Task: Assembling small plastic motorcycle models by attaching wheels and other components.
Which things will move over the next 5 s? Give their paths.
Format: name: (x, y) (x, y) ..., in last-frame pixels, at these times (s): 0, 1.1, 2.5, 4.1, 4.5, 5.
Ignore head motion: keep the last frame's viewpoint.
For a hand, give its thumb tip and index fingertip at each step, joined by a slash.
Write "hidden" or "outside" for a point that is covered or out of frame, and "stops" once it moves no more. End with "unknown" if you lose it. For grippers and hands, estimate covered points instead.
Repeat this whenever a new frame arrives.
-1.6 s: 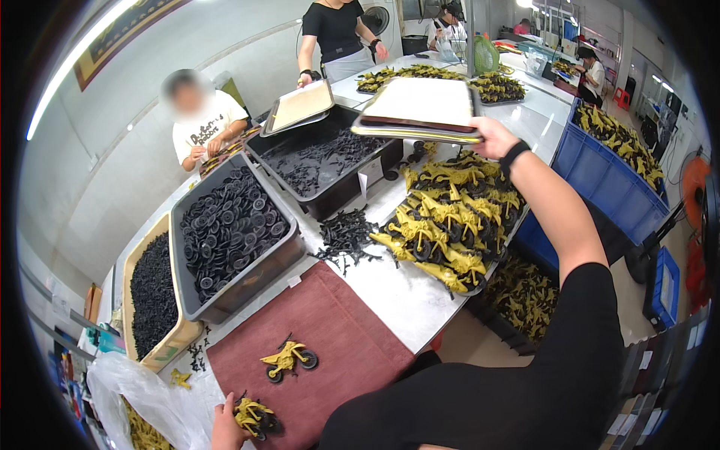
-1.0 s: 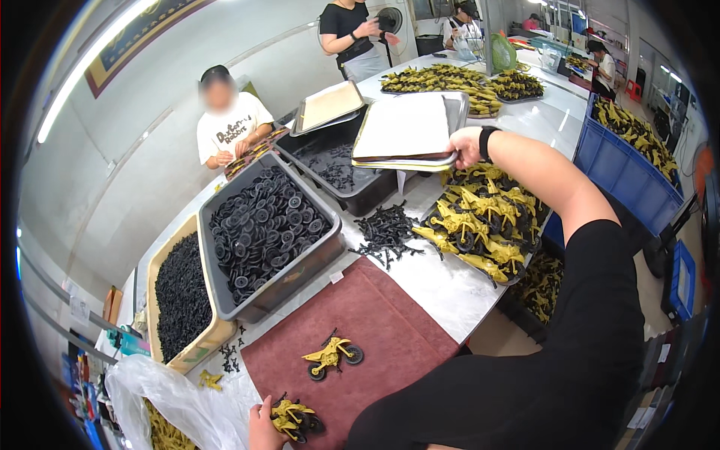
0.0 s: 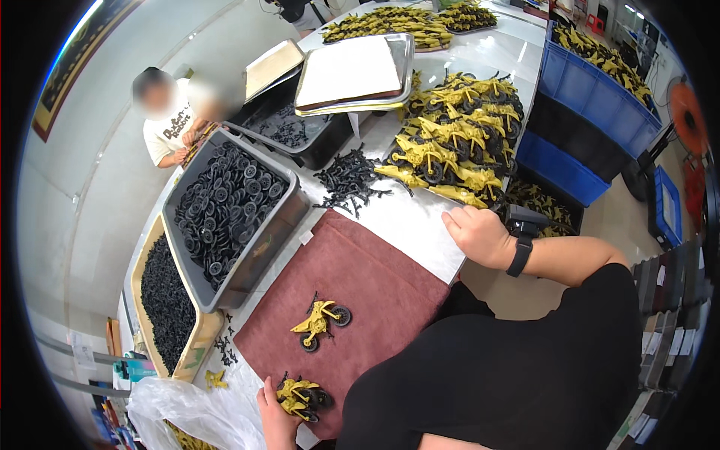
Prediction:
off-white tray with brown rim: (349, 71) (349, 71) (349, 71) (344, 60) (472, 44) (477, 160)
tray piled with yellow toy motorcycles: (456, 141) (459, 133) (491, 51) stops
pair of yellow toy motorcycles: (300, 397) (299, 395) (280, 407) (307, 381) (308, 379) (301, 378)
left hand: (307, 414)/(267, 380) (305, 409)/(269, 381) (284, 421)/(278, 407) (306, 402)/(281, 380) (305, 400)/(281, 377) (291, 393)/(278, 378)
right hand: (455, 228)/(451, 222) (500, 173)/(500, 180) (520, 71)/(517, 70) (383, 42)/(387, 43) (531, 77)/(527, 83) (522, 180)/(525, 178)

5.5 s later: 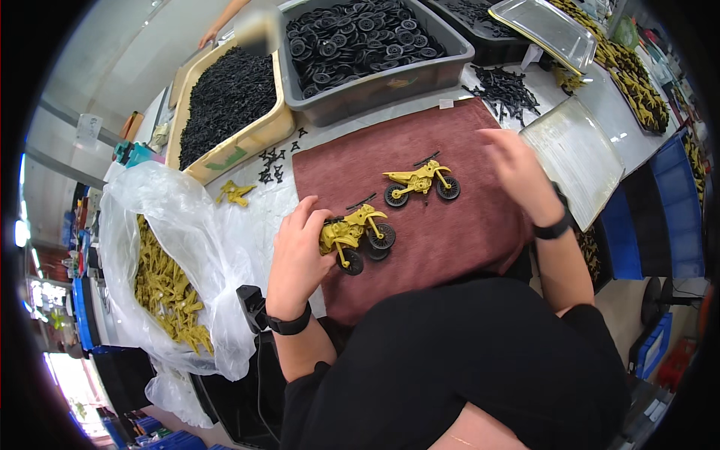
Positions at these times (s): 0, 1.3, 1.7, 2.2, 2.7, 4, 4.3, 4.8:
off-white tray with brown rim: (576, 157) (576, 157) (576, 157) (576, 157) (576, 157) (576, 164) (583, 156) (600, 154)
yellow toy motorcycle with black wheels: (422, 181) (589, 115) (579, 104) (598, 121) (591, 118) (608, 107) stops
pair of yellow toy motorcycles: (356, 234) (574, 139) (606, 128) (601, 125) (599, 121) (597, 114) stops
left hand: (333, 250)/(333, 211) (517, 158)/(522, 113) (577, 129)/(591, 110) (572, 134)/(593, 109) (568, 142)/(586, 113) (544, 196)/(563, 185) (540, 185)/(554, 170) (581, 226)/(582, 227)
right hand: (497, 153)/(490, 134) (585, 113)/(588, 111) (590, 105)/(586, 108) (599, 114)/(601, 111) (589, 120)/(593, 116) (610, 111)/(618, 100) unknown

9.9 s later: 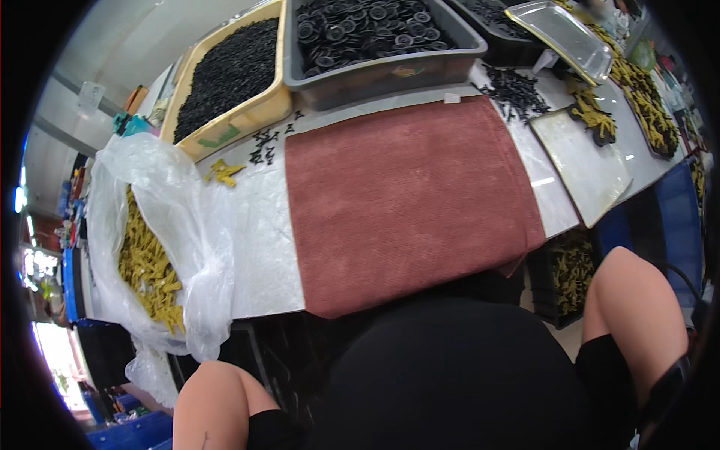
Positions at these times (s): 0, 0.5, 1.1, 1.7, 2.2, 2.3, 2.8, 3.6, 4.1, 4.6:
yellow motorcycle body half: hidden hidden hidden (149, 267) (219, 253) (255, 241) (307, 222) (296, 158) (298, 168) (298, 168)
yellow motorcycle body half: hidden hidden hidden (149, 267) (220, 250) (256, 237) (299, 218) (253, 210) (246, 223) (246, 223)

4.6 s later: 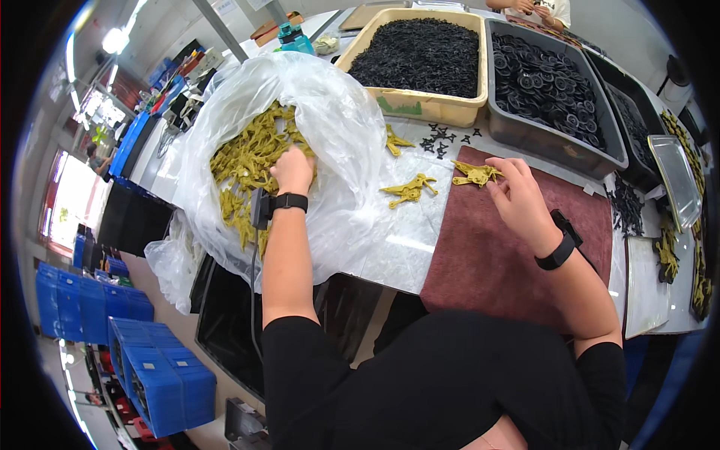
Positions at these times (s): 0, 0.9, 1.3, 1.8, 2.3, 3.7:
yellow motorcycle body half: (299, 152) (519, 237) (536, 227) (540, 191) (550, 194) (550, 194)
yellow motorcycle body half: (299, 152) (492, 231) (422, 198) (416, 183) (408, 189) (408, 189)
yellow motorcycle body half: hidden hidden hidden hidden (263, 191) (562, 242)
yellow motorcycle body half: hidden hidden hidden hidden (262, 190) (538, 234)
left hand: (309, 160)/(294, 156) (514, 267)/(504, 202) (440, 209)/(433, 169) (428, 198)/(421, 164) (276, 205)/(272, 198) (541, 265)/(550, 215)
right hand: (493, 187)/(491, 163) (509, 241)/(502, 249) (533, 242)/(531, 246) (553, 195)/(550, 201) (574, 186)/(580, 175) (543, 251)/(537, 254)

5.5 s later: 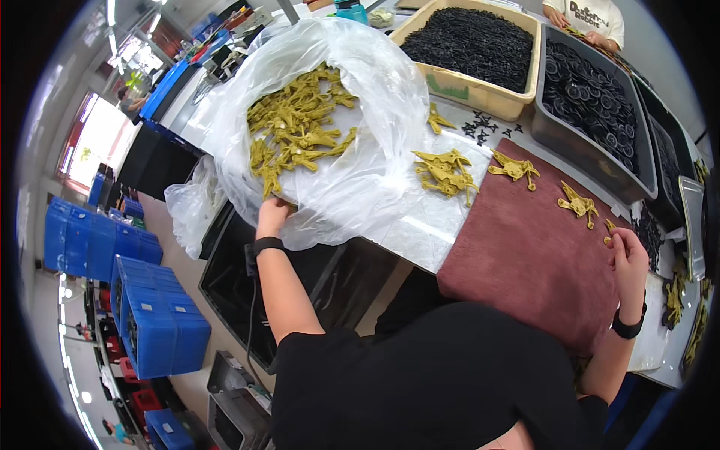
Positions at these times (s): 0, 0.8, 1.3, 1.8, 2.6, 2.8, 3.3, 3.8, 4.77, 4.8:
yellow motorcycle body half: hidden (276, 207) (269, 211) (259, 215) (350, 141) (358, 147) (505, 237) (512, 251) (495, 217) (496, 215)
yellow motorcycle body half: hidden (276, 207) (269, 211) (259, 215) (350, 141) (358, 147) (505, 233) (510, 245) (459, 176) (460, 175)
left hand: (287, 206)/(288, 202) (287, 213)/(280, 210) (317, 217)/(302, 211) (278, 215)/(246, 210) (366, 161)/(343, 135) (363, 156)/(351, 138) (497, 253)/(500, 237) (517, 278)/(526, 231) (463, 190)/(459, 147) (462, 188)/(458, 148)
right hand: (616, 236)/(612, 233) (602, 240)/(599, 237) (593, 239)/(590, 236) (594, 244)/(592, 239) (557, 258)/(556, 251) (551, 256)/(551, 250) (537, 244)/(524, 239) (513, 251)/(509, 258) (510, 225)/(518, 225) (511, 224)/(521, 223)

